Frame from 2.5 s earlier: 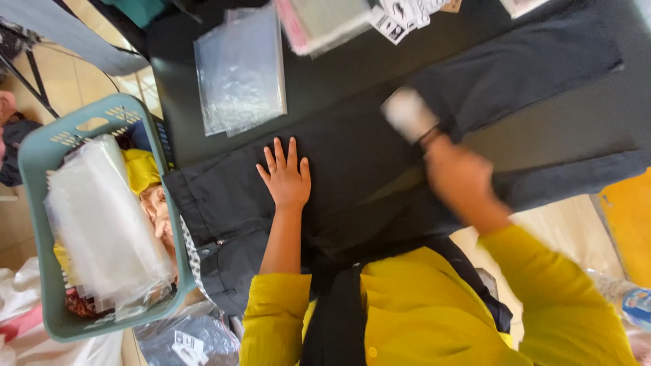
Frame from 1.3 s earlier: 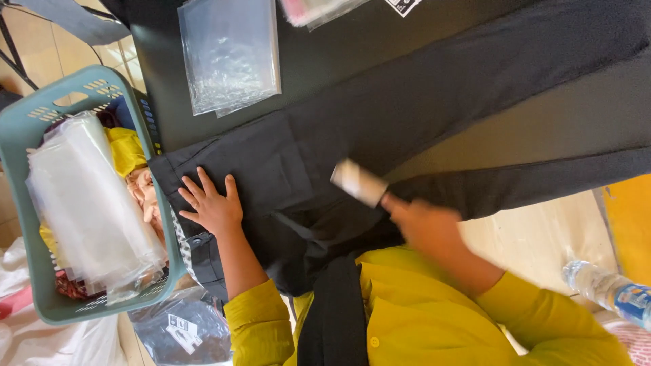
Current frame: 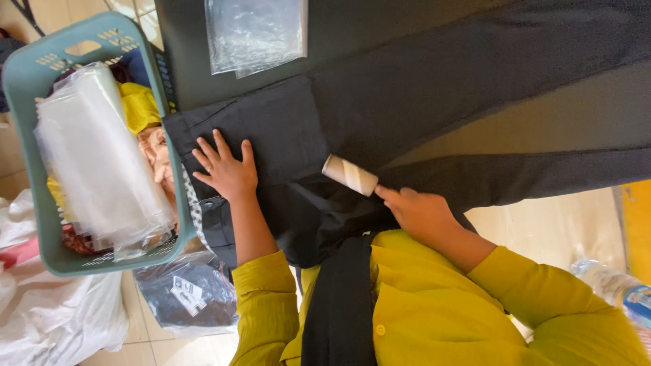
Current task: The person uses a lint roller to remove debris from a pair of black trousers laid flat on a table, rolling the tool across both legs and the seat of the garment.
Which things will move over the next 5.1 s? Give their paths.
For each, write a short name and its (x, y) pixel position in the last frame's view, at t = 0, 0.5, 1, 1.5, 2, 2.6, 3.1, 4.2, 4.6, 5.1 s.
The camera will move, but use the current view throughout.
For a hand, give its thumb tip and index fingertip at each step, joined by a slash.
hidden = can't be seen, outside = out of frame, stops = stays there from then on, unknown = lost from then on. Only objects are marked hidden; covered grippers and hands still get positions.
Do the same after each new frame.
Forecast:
lint roller with grey handle: (356, 179) (443, 85) (521, 58) (398, 98) (417, 84) (420, 83) (359, 186) (347, 191) (579, 56) (629, 52)
left hand: (245, 141)/(214, 132) (243, 141)/(213, 132) (246, 147)/(217, 137) (384, 162)/(384, 157) (383, 158)/(380, 161) (360, 156)/(363, 159) (312, 184)/(295, 176) (315, 193)/(310, 178) (322, 188)/(327, 183) (323, 178)/(324, 174)
right hand: (390, 207)/(379, 189) (461, 137)/(461, 132) (520, 103)/(529, 92) (415, 144)/(419, 135) (423, 139)/(426, 132) (425, 138)/(428, 131) (397, 205)/(393, 192) (381, 217)/(377, 210) (570, 105)/(573, 89) (614, 101)/(621, 96)

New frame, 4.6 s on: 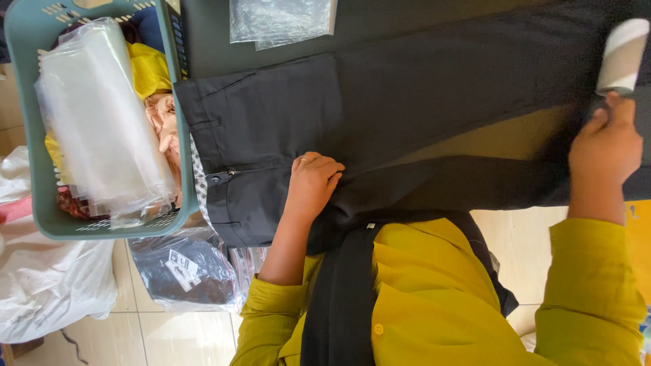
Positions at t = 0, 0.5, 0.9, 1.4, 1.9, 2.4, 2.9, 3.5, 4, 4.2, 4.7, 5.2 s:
lint roller with grey handle: (620, 65) outside (437, 130) (537, 46) outside (631, 11) (326, 148) (308, 137) (294, 157) (337, 80) (298, 135) (278, 141)
left hand: (335, 174)/(341, 170) (336, 164)/(338, 160) (334, 173)/(343, 170) (337, 165)/(348, 153) (336, 169)/(351, 151) (279, 135)/(249, 113) (225, 135)/(219, 121) (221, 142)/(201, 129) stops
right hand: (602, 115)/(608, 99) (647, 116)/outside (456, 169)/(458, 166) (545, 99)/(547, 92) outside (613, 59)/(628, 56) (359, 171)/(358, 161) (338, 164)/(340, 152) (328, 181)/(319, 166) (361, 118)/(364, 105) (330, 160)/(328, 146) (314, 161)/(305, 146)

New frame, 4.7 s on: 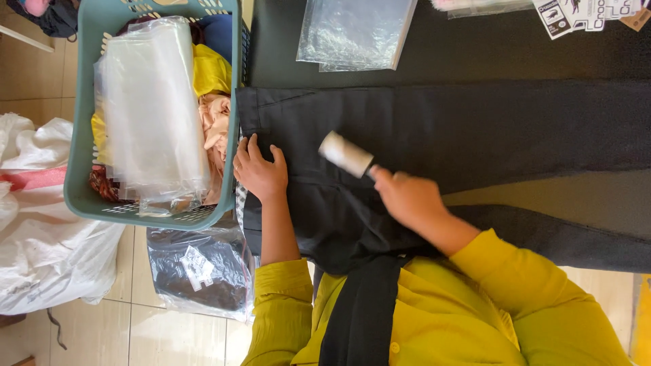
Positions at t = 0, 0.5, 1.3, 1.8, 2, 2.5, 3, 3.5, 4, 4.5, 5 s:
lint roller with grey handle: (351, 158) (329, 159) (298, 106) (263, 101) (277, 141) (555, 85) (624, 103) (458, 182) outside outside (615, 91)
black trousers: (387, 161) (387, 161) (387, 161) (387, 161) (387, 161) (387, 161) (387, 161) (387, 161) (387, 161) (384, 164) (371, 130)
left hand: (270, 150)/(254, 136) (267, 150)/(255, 136) (256, 148)/(250, 135) (263, 147)/(249, 134) (260, 148)/(246, 135) (302, 130)/(299, 122) (383, 133)/(372, 105) (380, 133)/(371, 105) (367, 118)/(361, 97) (326, 85)/(321, 80) (347, 97)/(336, 67)
right hand: (379, 187)/(377, 172) (361, 185)/(354, 169) (319, 137)/(320, 133) (296, 129)/(281, 115) (312, 170)/(297, 154) (537, 129)/(550, 122) (606, 148)/(625, 148) (475, 224)/(482, 227) outside outside (628, 129)/(648, 139)

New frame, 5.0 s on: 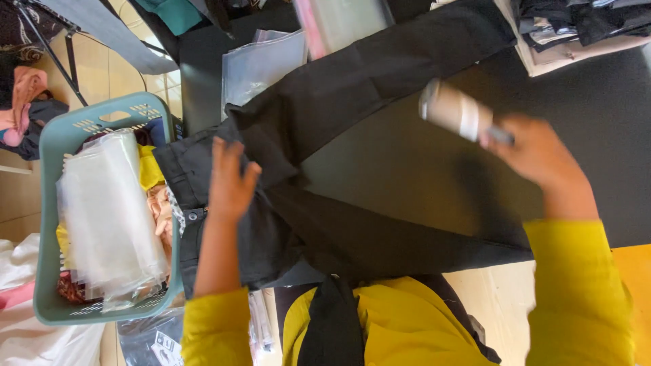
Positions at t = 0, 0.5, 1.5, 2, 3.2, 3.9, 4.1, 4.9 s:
lint roller with grey handle: (464, 116) (449, 221) (537, 181) (536, 128) (452, 136) (491, 125) (545, 125) (388, 168)
black trousers: (285, 188) (309, 205) (323, 205) (331, 190) (322, 169) stops
left hand: (256, 167)/(240, 146) (300, 214)/(296, 197) (313, 214)/(303, 190) (331, 212)/(310, 177) (289, 260)/(268, 224) (247, 255)/(231, 238) (221, 239)/(198, 233) (275, 185)/(276, 172)
right hand: (483, 143)/(503, 147) (471, 247)/(478, 236) (566, 211)/(592, 213) (550, 156)/(562, 142) (456, 179)/(464, 164) (489, 167)/(496, 162) (532, 164)/(542, 156) (407, 211)/(411, 207)

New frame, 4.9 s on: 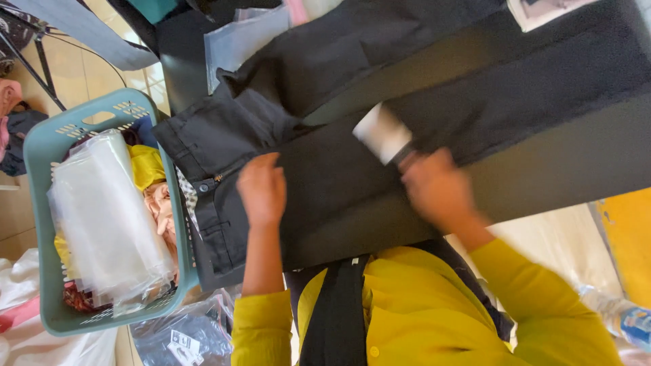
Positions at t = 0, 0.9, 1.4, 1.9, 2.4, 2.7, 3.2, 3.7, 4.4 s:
lint roller with grey handle: (388, 139) (537, 69) (432, 119) (428, 120) (585, 62) (358, 174) (348, 179) (495, 62) (392, 74)
left hand: (276, 169)/(276, 155) (324, 171)/(302, 138) (318, 170)/(298, 145) (312, 185)/(291, 163) (263, 218)/(240, 203) stops
right hand: (412, 181)/(415, 177) (543, 108)/(545, 110) (452, 154)/(461, 155) (459, 158)/(464, 158) (575, 98)/(584, 93) (388, 197)/(392, 195) (383, 203)/(375, 188) (498, 98)/(506, 96) (364, 124)/(367, 120)

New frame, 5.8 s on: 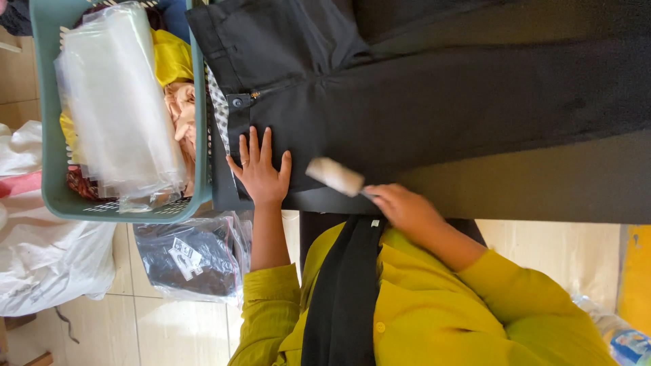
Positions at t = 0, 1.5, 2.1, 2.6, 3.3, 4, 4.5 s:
lint roller with grey handle: (342, 180) (431, 85) (395, 93) (370, 148) (453, 69) (519, 60) (462, 112)
left hand: (286, 150)/(269, 130) (273, 154)/(266, 134) stops
right hand: (377, 201)/(370, 194) (441, 127)/(446, 125) (409, 135)/(414, 131) (395, 183)/(399, 184) (457, 109)/(464, 110) (511, 109)/(514, 95) (473, 155)/(477, 154)

